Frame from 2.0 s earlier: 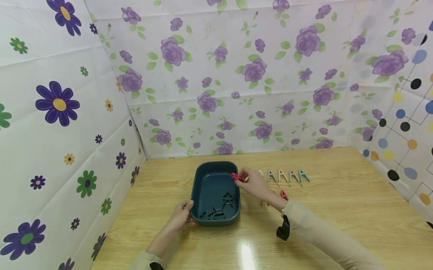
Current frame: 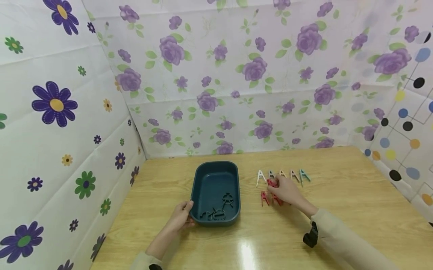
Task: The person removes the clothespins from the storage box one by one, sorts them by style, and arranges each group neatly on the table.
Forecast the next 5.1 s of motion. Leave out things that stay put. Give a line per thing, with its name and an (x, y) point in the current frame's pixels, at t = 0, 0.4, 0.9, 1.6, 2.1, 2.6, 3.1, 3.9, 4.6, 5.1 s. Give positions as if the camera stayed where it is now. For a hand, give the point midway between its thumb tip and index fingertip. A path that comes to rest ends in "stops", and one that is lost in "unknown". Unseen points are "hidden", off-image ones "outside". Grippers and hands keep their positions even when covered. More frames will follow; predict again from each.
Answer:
red clothespin: (272, 183) (286, 183) (295, 190) (296, 193) stops
dark green clip: (227, 200) (227, 200) (227, 200) (227, 200) (227, 200) (223, 198) (219, 195) (225, 186) (258, 195) (269, 218)
right hand: (267, 185) (281, 187) (292, 192) (270, 181) (227, 189) (221, 199) (220, 197) (224, 189) (256, 199) (266, 220)

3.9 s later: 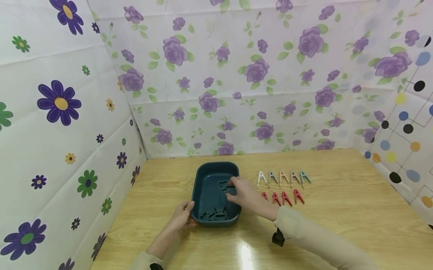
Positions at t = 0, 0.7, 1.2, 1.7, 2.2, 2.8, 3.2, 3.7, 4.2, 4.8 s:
dark green clip: (226, 186) (260, 195) (270, 219) (270, 220) stops
dark green clip: (219, 214) (219, 214) (219, 214) (219, 214) (219, 214) (219, 214) (219, 214) (219, 212) (221, 204) (227, 196)
right hand: (225, 189) (257, 200) (267, 221) (263, 225) (259, 217) (230, 199) (219, 201) (217, 206) (221, 198) (230, 192)

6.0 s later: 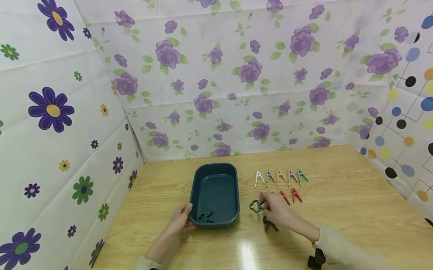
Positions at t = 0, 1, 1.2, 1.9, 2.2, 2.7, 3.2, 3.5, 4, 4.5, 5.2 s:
dark green clip: (257, 206) (291, 219) (292, 219) (283, 218) stops
dark green clip: (206, 218) (206, 218) (206, 218) (206, 218) (206, 218) (206, 218) (206, 218) (206, 218) (206, 218) (206, 217) (214, 211)
right hand: (259, 203) (292, 219) (292, 222) (281, 220) (283, 220) (273, 212) (244, 204) (231, 201) (214, 206) (209, 215) (215, 206)

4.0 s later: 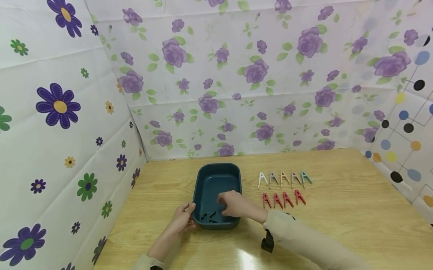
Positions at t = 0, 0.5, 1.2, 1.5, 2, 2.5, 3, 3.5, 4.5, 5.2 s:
dark green clip: (209, 218) (209, 217) (217, 211) (222, 213) (224, 212) (222, 202) (233, 192) (258, 192) (303, 211) (306, 216)
right hand: (217, 206) (212, 215) (218, 206) (222, 203) (224, 205) (222, 200) (234, 193) (256, 196) (302, 215) (303, 220)

